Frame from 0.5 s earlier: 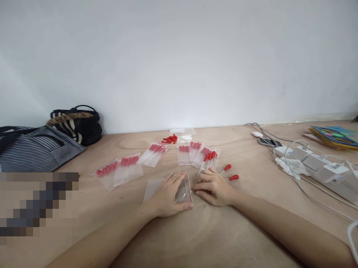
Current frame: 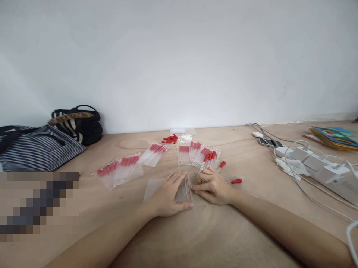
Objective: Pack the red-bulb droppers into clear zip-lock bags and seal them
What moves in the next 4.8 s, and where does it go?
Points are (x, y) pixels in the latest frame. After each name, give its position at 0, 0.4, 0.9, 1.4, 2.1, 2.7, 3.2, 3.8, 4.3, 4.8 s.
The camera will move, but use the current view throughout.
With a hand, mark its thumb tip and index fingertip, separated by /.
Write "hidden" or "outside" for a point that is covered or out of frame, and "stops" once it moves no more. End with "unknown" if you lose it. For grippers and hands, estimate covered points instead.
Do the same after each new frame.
clear zip-lock bag: (169, 190) (169, 190) (168, 190) (168, 190) (168, 191) (171, 197) (169, 202) (171, 201) (174, 197) (176, 190)
left hand: (193, 208)/(188, 175) (193, 207)/(189, 175) (193, 207)/(188, 174) (193, 208)/(189, 174) (190, 201)/(188, 176) (184, 180)/(182, 167) (181, 186)/(184, 186) (177, 181)/(182, 188) (180, 182)/(183, 186) (186, 204)/(184, 170)
right hand: (196, 193)/(190, 192) (195, 194)/(189, 192) (188, 193)/(187, 190) (191, 190)/(183, 189) (189, 194)/(189, 192) (185, 191)/(191, 193) (184, 194)/(192, 195) (194, 187)/(185, 188) (194, 197)/(195, 198) (192, 199)/(179, 192)

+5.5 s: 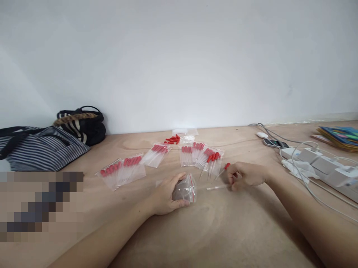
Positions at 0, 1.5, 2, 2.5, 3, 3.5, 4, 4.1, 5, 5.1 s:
red-bulb dropper: (223, 187) (187, 191) (187, 191) (186, 192) (182, 193) (180, 192) (180, 192) (180, 192) hidden hidden
red-bulb dropper: (222, 173) (222, 174) (211, 179) (213, 180) (187, 192) (181, 188) (181, 188) (181, 188) hidden hidden
left hand: (188, 204)/(187, 174) (189, 205)/(190, 178) (189, 207)/(191, 178) (189, 207)/(191, 179) (191, 207)/(192, 178) (178, 201)/(179, 176) (178, 202)/(180, 179) (178, 201)/(180, 180) (178, 204)/(180, 180) (178, 205)/(180, 180)
right hand: (234, 189)/(233, 188) (228, 170)/(225, 170) (220, 176)/(220, 178) (223, 175)/(222, 178) (198, 196)/(194, 194) (195, 194)/(187, 187) (192, 196)/(186, 193) (192, 196)/(187, 193) (193, 190)/(193, 180) (192, 190)/(194, 176)

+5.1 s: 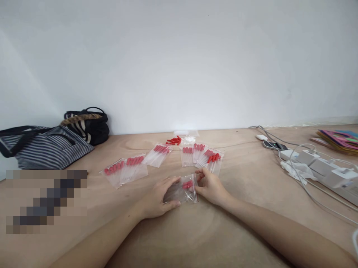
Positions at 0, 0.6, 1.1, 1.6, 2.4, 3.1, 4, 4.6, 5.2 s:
red-bulb dropper: (214, 164) (214, 164) (214, 164) (213, 165) (206, 177) (195, 193) (181, 192) stops
red-bulb dropper: (210, 165) (210, 165) (210, 165) (210, 165) (210, 165) (210, 165) (213, 167) (214, 172) (209, 181)
right hand: (192, 189)/(194, 175) (195, 185)/(195, 177) (225, 162)/(218, 160) (221, 164)/(214, 163) (213, 174)/(214, 177) (206, 198)/(202, 188) (220, 164)/(214, 163) (222, 171)/(221, 172) (217, 176)/(218, 180)

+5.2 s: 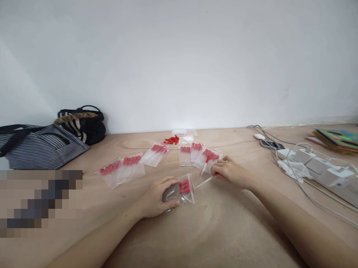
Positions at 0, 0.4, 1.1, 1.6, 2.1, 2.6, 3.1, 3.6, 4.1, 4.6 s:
clear zip-lock bag: (176, 191) (176, 192) (175, 191) (175, 190) (175, 190) (175, 190) (174, 191) (172, 192) (182, 180) (180, 179)
red-bulb dropper: (206, 181) (189, 194) (178, 195) hidden hidden hidden hidden hidden hidden hidden
red-bulb dropper: (204, 168) (204, 168) (204, 168) (204, 167) (202, 181) (197, 192) (181, 197) hidden hidden hidden
left hand: (179, 202)/(180, 182) (179, 202)/(180, 183) (179, 202)/(180, 183) (179, 202)/(181, 182) (178, 202)/(181, 182) (179, 203)/(181, 183) (177, 203)/(180, 182) (178, 206)/(183, 184) (176, 188)/(174, 184) (176, 190)/(173, 195)
right hand: (214, 176)/(215, 180) (197, 194)/(197, 193) (189, 196)/(193, 192) (212, 164)/(204, 163) (211, 171)/(213, 176) (201, 195)/(198, 195) (191, 198)/(190, 194) (189, 196)/(185, 184) (197, 186)/(198, 187) (192, 189)/(190, 186)

